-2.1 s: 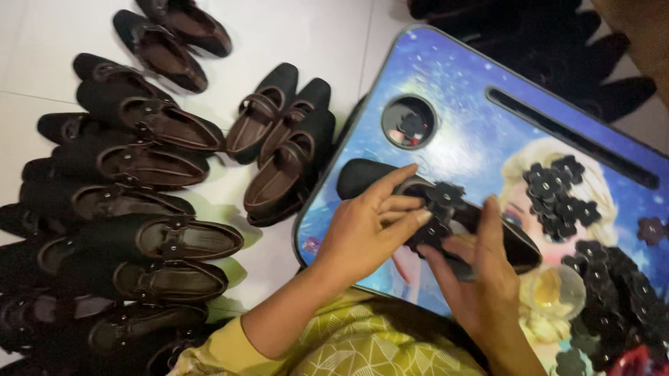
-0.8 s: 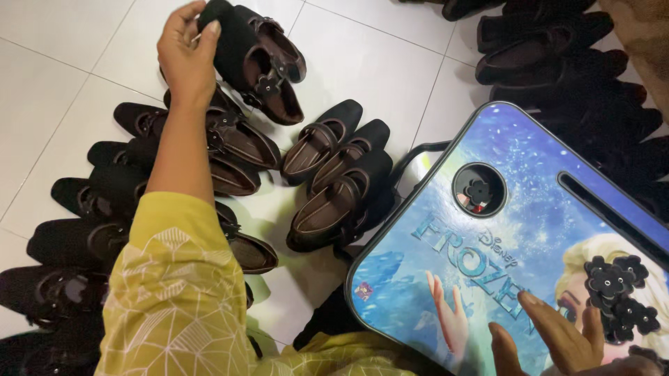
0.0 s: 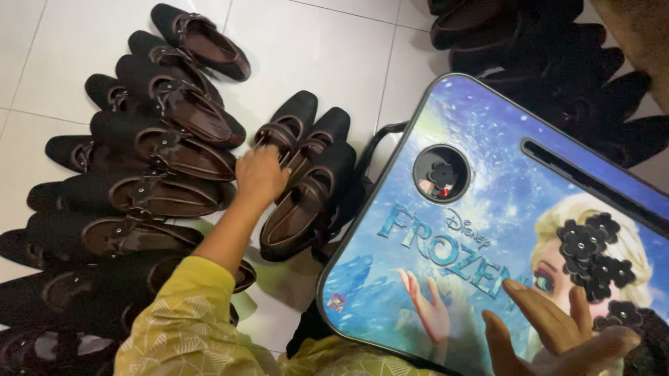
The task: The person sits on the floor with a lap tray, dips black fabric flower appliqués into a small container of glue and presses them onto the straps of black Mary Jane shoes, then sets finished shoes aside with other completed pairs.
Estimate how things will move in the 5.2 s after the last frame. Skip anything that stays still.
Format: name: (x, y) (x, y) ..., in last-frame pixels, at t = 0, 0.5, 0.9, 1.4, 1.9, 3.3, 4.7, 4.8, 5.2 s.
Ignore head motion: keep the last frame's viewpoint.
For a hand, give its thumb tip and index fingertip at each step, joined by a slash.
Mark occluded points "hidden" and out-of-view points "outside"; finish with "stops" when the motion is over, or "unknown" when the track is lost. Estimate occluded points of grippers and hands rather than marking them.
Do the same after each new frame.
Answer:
black Mary Jane shoe: (306, 198) (309, 200) (315, 122) (493, 187) (475, 188) stops
black fabric flower: hidden hidden hidden hidden (605, 248) outside (578, 371) (573, 375) outside
left hand: (294, 162)/(277, 149) (297, 198)/(291, 184) (299, 131)/(305, 114) (533, 193)/(554, 167) (585, 273)/(617, 250) (580, 375)/(594, 335) (561, 357)/(563, 303) (558, 358)/(559, 304) (546, 355)/(546, 307)
right hand: (488, 313)/(614, 331) (520, 341)/outside (581, 374)/(639, 361) outside/(630, 375) outside/(588, 352) outside outside outside outside

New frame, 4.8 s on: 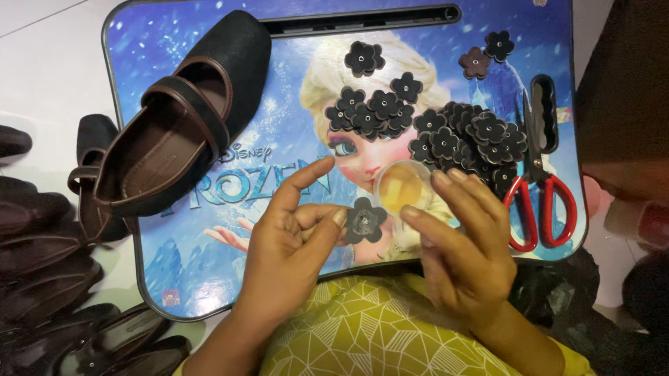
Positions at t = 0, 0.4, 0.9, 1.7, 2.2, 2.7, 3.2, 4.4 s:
black Mary Jane shoe: (180, 117) (180, 117) (188, 117) (221, 171) (229, 170) (237, 171) (204, 142) (200, 106)
black fabric flower: (365, 220) (361, 233) (307, 213) (269, 208) (267, 209) (270, 202) (253, 174) (223, 109)
left hand: (338, 218)/(330, 166) (324, 223)/(320, 177) (213, 159)/(194, 154) (250, 240)/(224, 223) (237, 225)/(232, 231) (244, 217)/(240, 225) (234, 184)/(210, 192) (131, 48)/(173, 104)
right hand: (423, 229)/(411, 211) (377, 236)/(400, 206) (315, 218)/(315, 153) (265, 214)/(242, 154) (261, 221)/(236, 160) (262, 214)/(246, 145) (381, 222)/(430, 142) (451, 208)/(492, 155)

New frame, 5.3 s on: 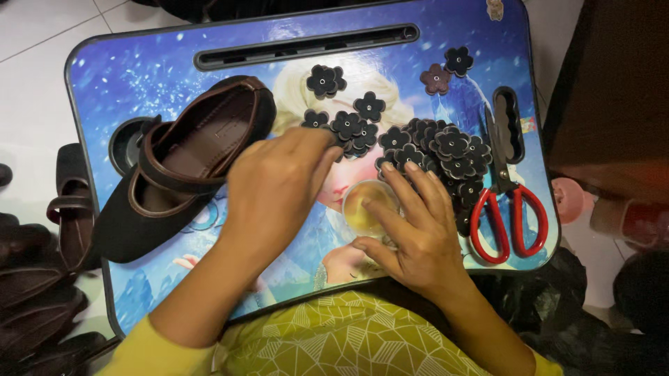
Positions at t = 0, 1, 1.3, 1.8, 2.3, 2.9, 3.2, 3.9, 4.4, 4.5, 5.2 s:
black Mary Jane shoe: (186, 167) (186, 167) (186, 167) (186, 167) (186, 167) (186, 167) (186, 167) (186, 167) (189, 169) (175, 203) (179, 267)
black fabric flower: hidden (339, 139) (335, 163) (331, 228) (329, 238) (315, 236) (311, 243) (282, 264) (269, 245) (243, 263) (213, 277)
left hand: (337, 155)/(327, 147) (347, 136)/(346, 131) (322, 167)/(330, 149) (308, 242)/(281, 169) (305, 243)/(270, 169) (293, 243)/(258, 172) (289, 248)/(258, 177) (257, 253)/(233, 199) (213, 207)/(201, 203) (190, 239)/(181, 231) (163, 294)/(186, 281)
right hand: (356, 242)/(370, 203) (376, 279)/(392, 249) (392, 244)/(376, 218) (357, 246)/(330, 227) (355, 254)/(325, 239) (345, 266)/(317, 253) (351, 254)/(324, 235) (314, 255)/(303, 240) (299, 244)/(291, 169) (275, 260)/(255, 179) (233, 272)/(204, 202)

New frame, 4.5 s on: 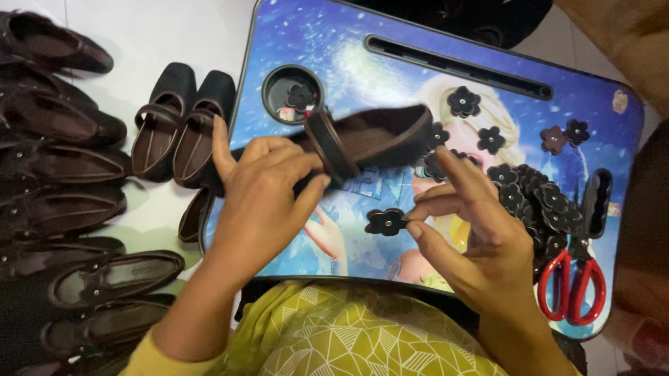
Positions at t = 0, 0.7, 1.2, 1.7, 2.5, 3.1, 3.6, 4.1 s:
black Mary Jane shoe: (322, 148) (318, 204) (320, 203) (321, 202) (315, 166) stops
black fabric flower: (386, 221) (342, 226) (344, 225) (343, 226) (340, 199) stops
left hand: (323, 185)/(317, 175) (300, 220)/(312, 219) (335, 235)/(312, 221) (334, 235)/(315, 222) (333, 205)/(317, 197) (331, 211)/(315, 210) (333, 206)/(317, 207) (336, 210)/(323, 204)
right hand: (412, 231)/(442, 154) (362, 227)/(361, 157) (361, 229)/(363, 162) (360, 231)/(364, 164) (362, 233)/(394, 150) (338, 209)/(359, 138) (336, 206)/(360, 134) (349, 206)/(357, 139)

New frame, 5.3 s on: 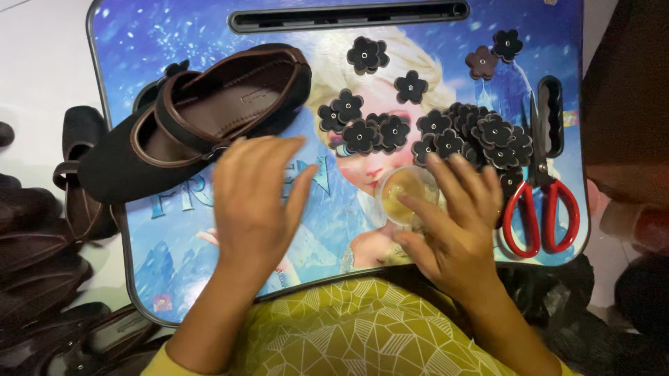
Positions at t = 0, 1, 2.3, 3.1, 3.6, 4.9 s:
black fabric flower: (360, 136) (374, 193) (368, 227) (362, 225) (344, 252) (306, 214)
left hand: (313, 171)/(296, 142) (357, 192)/(367, 176) (343, 228)/(344, 180) (340, 229)/(339, 179) (331, 247)/(328, 194) (289, 230)/(276, 201)
right hand: (392, 233)/(404, 197) (433, 257)/(419, 231) (394, 257)/(375, 238) (390, 263)/(369, 241) (365, 236)/(372, 188) (359, 217)/(392, 163)

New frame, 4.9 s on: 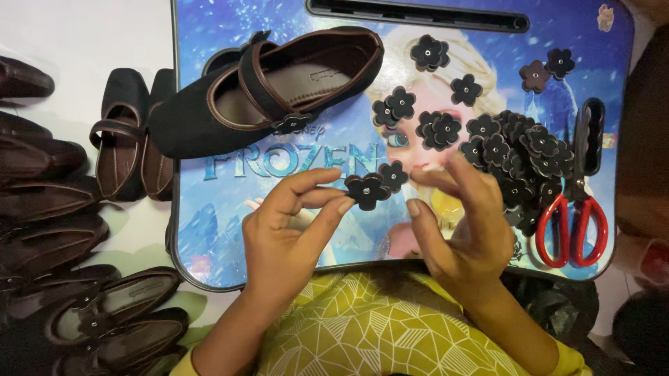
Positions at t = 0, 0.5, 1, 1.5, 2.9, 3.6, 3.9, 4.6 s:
black Mary Jane shoe: (267, 92) (267, 92) (259, 94) (241, 170) (241, 171) (253, 175) (251, 183) (256, 182)
black fabric flower: (258, 39) (258, 39) (247, 50) (255, 124) (257, 128) (259, 130) (260, 140) (266, 137)
black fabric flower: (293, 122) (293, 122) (277, 135) (261, 205) (268, 199) (277, 217) (279, 225) (281, 225)
black fabric flower: (367, 190) (345, 188) (327, 181) (288, 177) (258, 162) (270, 193) (269, 209) (271, 206)
left hand: (343, 205)/(334, 177) (283, 177)/(261, 146) (250, 97)/(260, 111) (205, 131)/(244, 182) (244, 157)/(246, 185) (259, 193)/(263, 188) (260, 213)/(261, 205) (266, 205)/(260, 205)
right hand: (412, 202)/(464, 150) (363, 190)/(409, 108) (344, 180)/(380, 92) (301, 166)/(315, 70) (267, 148)/(245, 38) (291, 195)/(296, 90) (289, 217)/(293, 127) (288, 211)/(289, 125)

